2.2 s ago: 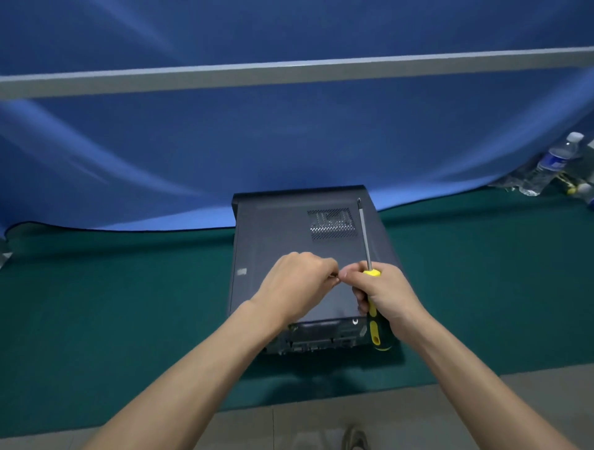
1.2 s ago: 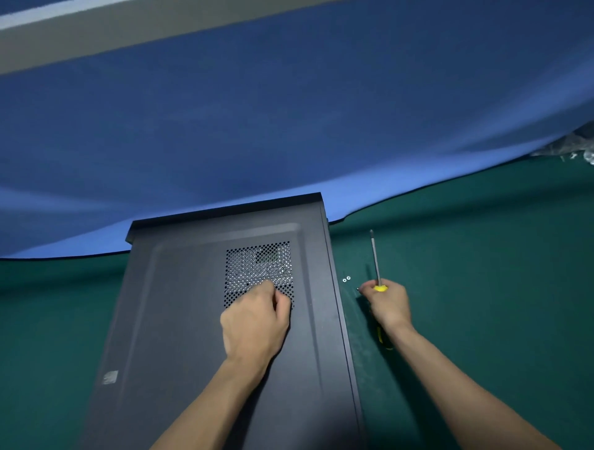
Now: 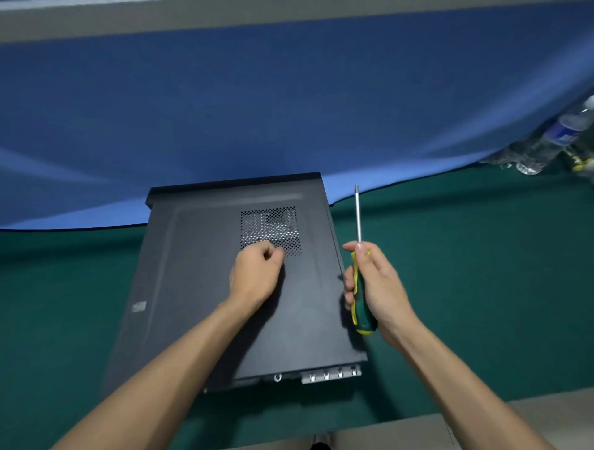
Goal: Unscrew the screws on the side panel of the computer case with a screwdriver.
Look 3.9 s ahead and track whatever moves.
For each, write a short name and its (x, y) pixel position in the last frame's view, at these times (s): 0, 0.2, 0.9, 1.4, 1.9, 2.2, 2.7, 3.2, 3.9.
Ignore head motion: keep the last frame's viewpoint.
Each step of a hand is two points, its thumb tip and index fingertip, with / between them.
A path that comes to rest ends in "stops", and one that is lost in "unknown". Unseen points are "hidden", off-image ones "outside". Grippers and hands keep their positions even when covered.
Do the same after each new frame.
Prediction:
green and yellow screwdriver: (360, 257) (300, 312) outside outside outside outside outside outside outside
left hand: (276, 249)/(273, 268) (240, 280)/(252, 290) outside/(157, 439) (174, 421)/(180, 406) (181, 414)/(187, 394) (180, 417)/(186, 394) (179, 412)/(179, 405) (175, 409)/(178, 417) (172, 417)/(169, 447)
right hand: (354, 244)/(342, 253) (288, 311)/(283, 314) outside outside outside outside outside outside outside

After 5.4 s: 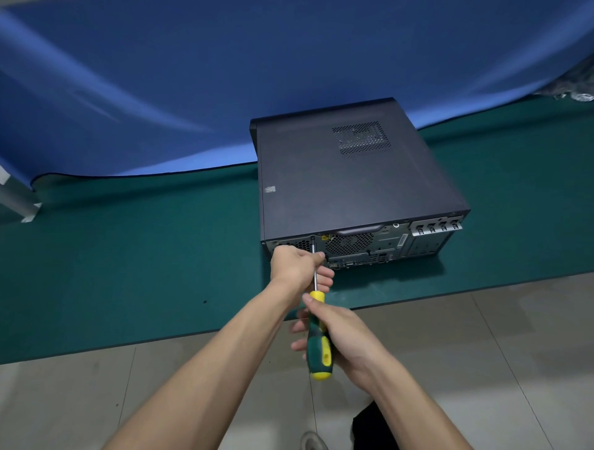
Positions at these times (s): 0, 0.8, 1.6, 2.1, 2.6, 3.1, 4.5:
green and yellow screwdriver: (316, 298) (321, 300) (353, 299) (424, 205) (483, 123) (491, 150) (460, 137)
small black screw: (313, 239) (314, 240) (323, 237) (374, 194) (433, 143) (456, 164) hidden
left hand: (322, 255)/(324, 267) (316, 240)/(319, 245) (322, 238)/(327, 242) (368, 183)/(369, 189) (448, 119)/(441, 122) (391, 139)/(387, 148) (390, 138)/(389, 144)
right hand: (298, 298)/(293, 316) (301, 301)/(314, 311) (342, 310)/(346, 312) (391, 202)/(393, 207) (445, 127)/(447, 130) (465, 153)/(465, 154) (449, 138)/(449, 142)

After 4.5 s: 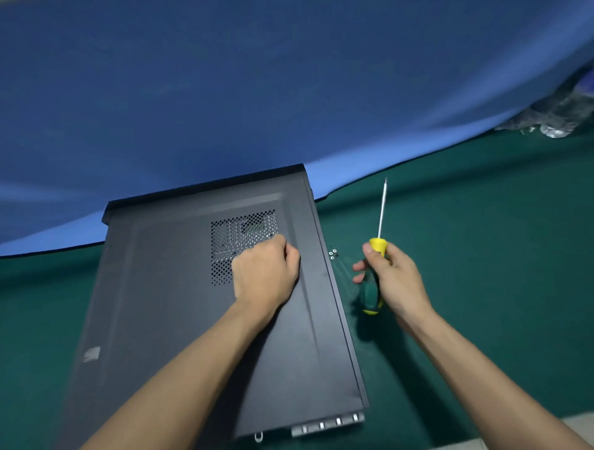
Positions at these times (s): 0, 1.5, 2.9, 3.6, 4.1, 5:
green and yellow screwdriver: (378, 246) outside outside outside outside outside
left hand: (284, 243)/(278, 260) outside outside/(142, 442) outside outside outside
right hand: (364, 245)/(362, 254) outside outside outside outside outside

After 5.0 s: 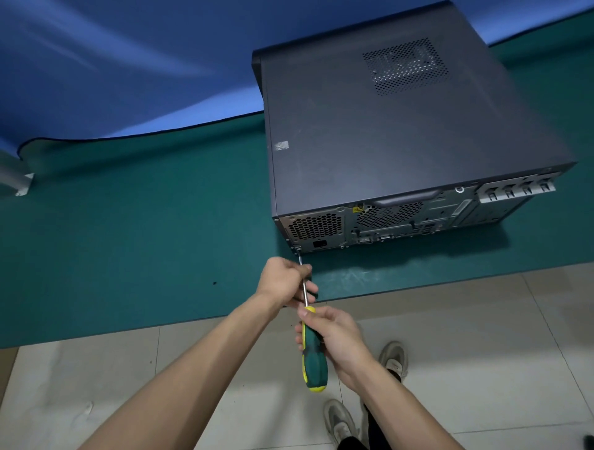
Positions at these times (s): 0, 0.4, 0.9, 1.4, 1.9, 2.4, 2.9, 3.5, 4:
green and yellow screwdriver: (308, 314) (307, 315) (305, 315) (308, 315) (308, 316) (309, 316) (326, 311) (354, 282) (441, 131)
small silver screw: (299, 250) (299, 249) (298, 249) (299, 250) (299, 250) (298, 249) (301, 253) (307, 230) (328, 155)
left hand: (308, 267)/(310, 278) (306, 268)/(310, 280) (309, 274)/(310, 279) (307, 271)/(306, 275) (304, 269)/(305, 272) (305, 266)/(307, 265) (299, 252)/(300, 254) (291, 255)/(298, 257) (322, 173)/(318, 170)
right hand: (297, 310)/(299, 317) (295, 315)/(295, 319) (293, 316)/(296, 323) (289, 316)/(296, 325) (298, 313)/(298, 324) (300, 312)/(295, 322) (313, 308)/(315, 319) (333, 285)/(356, 298) (328, 138)/(336, 175)

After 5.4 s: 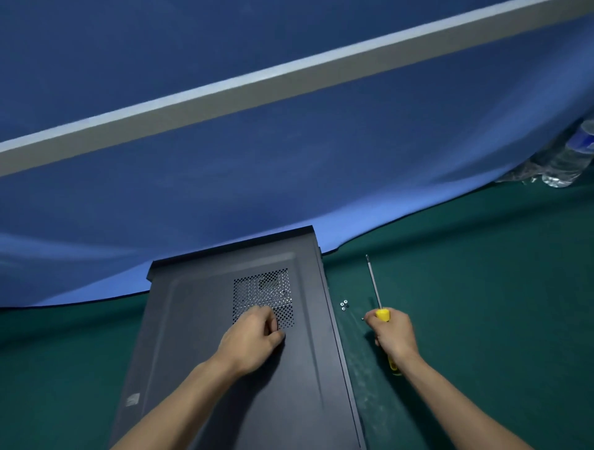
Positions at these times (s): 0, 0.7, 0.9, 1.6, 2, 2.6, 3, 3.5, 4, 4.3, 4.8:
green and yellow screwdriver: (382, 315) (365, 303) (368, 295) outside outside outside outside outside outside outside outside
small silver screw: (363, 318) (348, 309) (348, 309) hidden hidden hidden hidden hidden hidden hidden hidden
left hand: (282, 327)/(274, 331) (282, 317)/(271, 326) (285, 324)/(273, 331) outside outside outside outside outside outside outside outside
right hand: (367, 317)/(365, 321) (358, 306)/(360, 313) (359, 297)/(356, 300) outside outside outside outside outside outside outside outside

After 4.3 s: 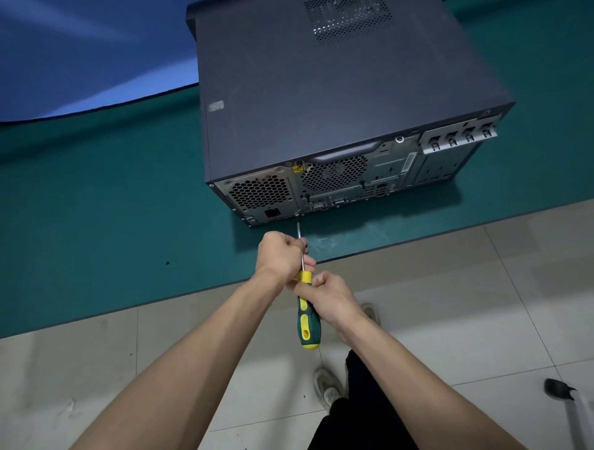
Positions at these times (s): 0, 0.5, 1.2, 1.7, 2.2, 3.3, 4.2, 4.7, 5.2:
green and yellow screwdriver: (304, 278) (312, 275) (306, 276) (309, 274) (309, 277) (326, 273) (352, 250) (423, 66) outside
small silver screw: (298, 215) (298, 214) (298, 215) (298, 215) (297, 215) (302, 221) (314, 173) (331, 105) outside
left hand: (299, 240)/(304, 253) (306, 237)/(303, 253) (302, 242)/(307, 252) (307, 238)/(309, 254) (300, 239)/(305, 246) (301, 214)/(298, 222) (300, 218)/(304, 225) (323, 84)/(309, 98) outside
right hand: (287, 279)/(306, 290) (295, 272)/(304, 287) (295, 274)/(293, 286) (293, 277)/(292, 286) (296, 275)/(293, 288) (308, 274)/(332, 277) (335, 252)/(354, 265) (330, 73)/(335, 93) outside

